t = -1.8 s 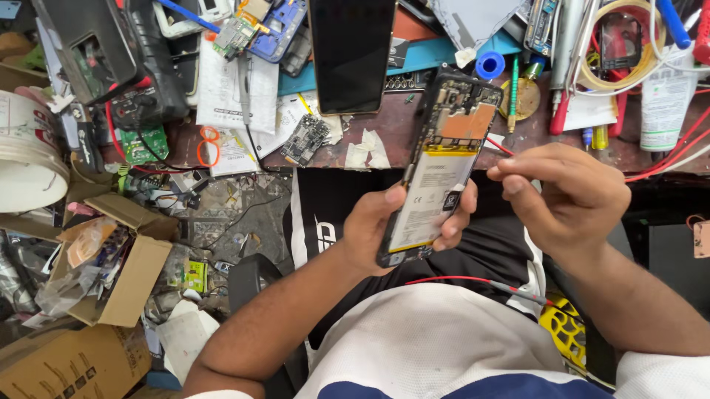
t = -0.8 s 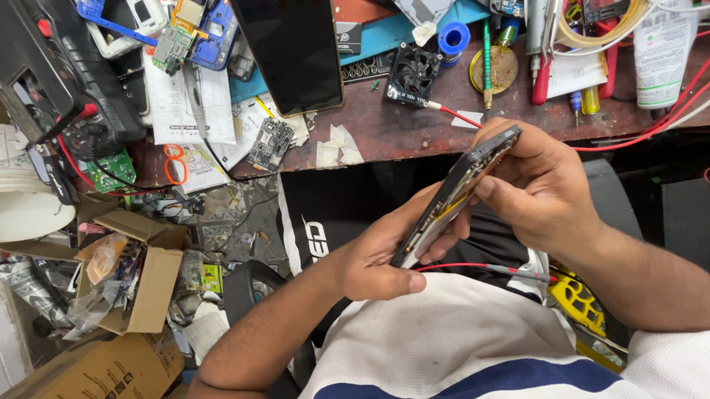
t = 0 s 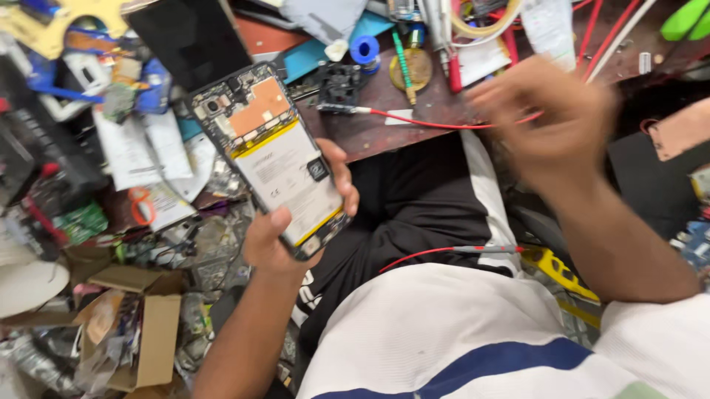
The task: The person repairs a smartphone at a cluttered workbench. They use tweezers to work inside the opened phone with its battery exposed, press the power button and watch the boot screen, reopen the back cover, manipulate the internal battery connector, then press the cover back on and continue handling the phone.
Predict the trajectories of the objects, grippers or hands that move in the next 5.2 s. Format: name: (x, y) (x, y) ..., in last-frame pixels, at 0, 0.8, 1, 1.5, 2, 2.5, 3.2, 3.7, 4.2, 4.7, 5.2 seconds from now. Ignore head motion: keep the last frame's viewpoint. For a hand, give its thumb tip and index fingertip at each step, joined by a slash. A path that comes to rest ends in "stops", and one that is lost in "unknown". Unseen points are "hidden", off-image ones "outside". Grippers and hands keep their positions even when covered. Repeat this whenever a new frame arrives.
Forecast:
black realme smartphone with exposed battery: (274, 161) (223, 185) (217, 192) (274, 203) (265, 220) (288, 191) (351, 140) (366, 111) (354, 109) (362, 115) (365, 111)
red charging cable: (455, 126) (463, 181) (461, 212) (512, 247) (518, 217) (570, 197) (564, 193) (558, 171) (552, 144) (556, 153) (544, 164)
left hand: (281, 215)/(318, 144) (169, 211)/(252, 164) (158, 210)/(261, 160) (241, 238)/(310, 159) (303, 240)/(306, 177) (351, 205)/(303, 166) (293, 134)/(362, 109) (304, 101)/(400, 83) (298, 102)/(384, 82) (307, 105)/(390, 86) (305, 93)/(416, 105)
right hand: (487, 96)/(485, 95) (325, 148)/(326, 136) (336, 170)/(329, 154) (361, 229)/(355, 228) (379, 225)/(361, 213) (370, 235)/(357, 215) (394, 191)/(382, 153) (399, 167)/(400, 114) (390, 159)/(390, 101) (393, 163)/(398, 110) (390, 169)/(404, 108)

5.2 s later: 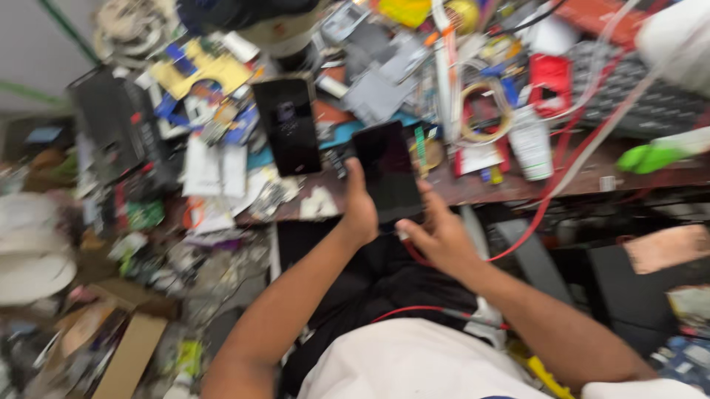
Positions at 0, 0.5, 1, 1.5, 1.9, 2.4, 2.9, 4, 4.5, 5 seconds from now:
left hand: (347, 149)/(429, 174) (350, 151)/(421, 156) (347, 152)/(420, 158) (345, 156)/(413, 163) (344, 156)/(414, 163) (349, 150)/(421, 158) (348, 151)/(417, 158) (346, 149)/(410, 155) (346, 156)/(411, 164) (346, 151)/(417, 162)
right hand: (400, 225)/(419, 179) (401, 225)/(411, 194) (400, 229)/(411, 199) (395, 234)/(408, 198) (395, 234)/(407, 202) (398, 231)/(412, 202) (398, 236)/(413, 206) (402, 236)/(412, 194) (400, 238)/(406, 213) (400, 235)/(411, 212)

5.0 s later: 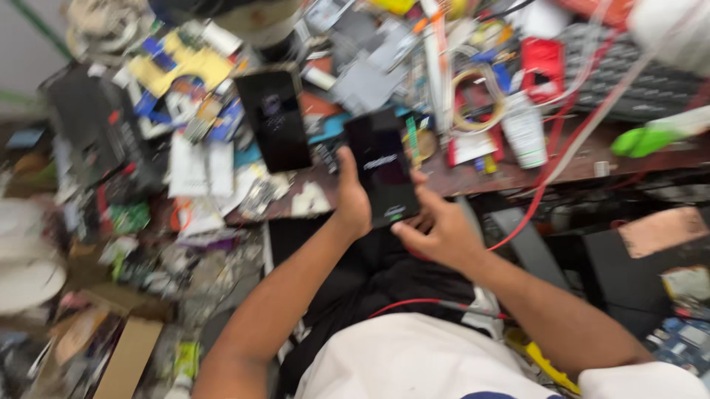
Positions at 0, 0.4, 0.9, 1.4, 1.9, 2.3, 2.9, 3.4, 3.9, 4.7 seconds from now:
right hand: (396, 229)/(406, 205) (396, 228)/(405, 200) (395, 229)/(404, 201) (394, 228)/(403, 197) (393, 229)/(403, 202) (392, 231)/(401, 191) (391, 234)/(395, 202) stops

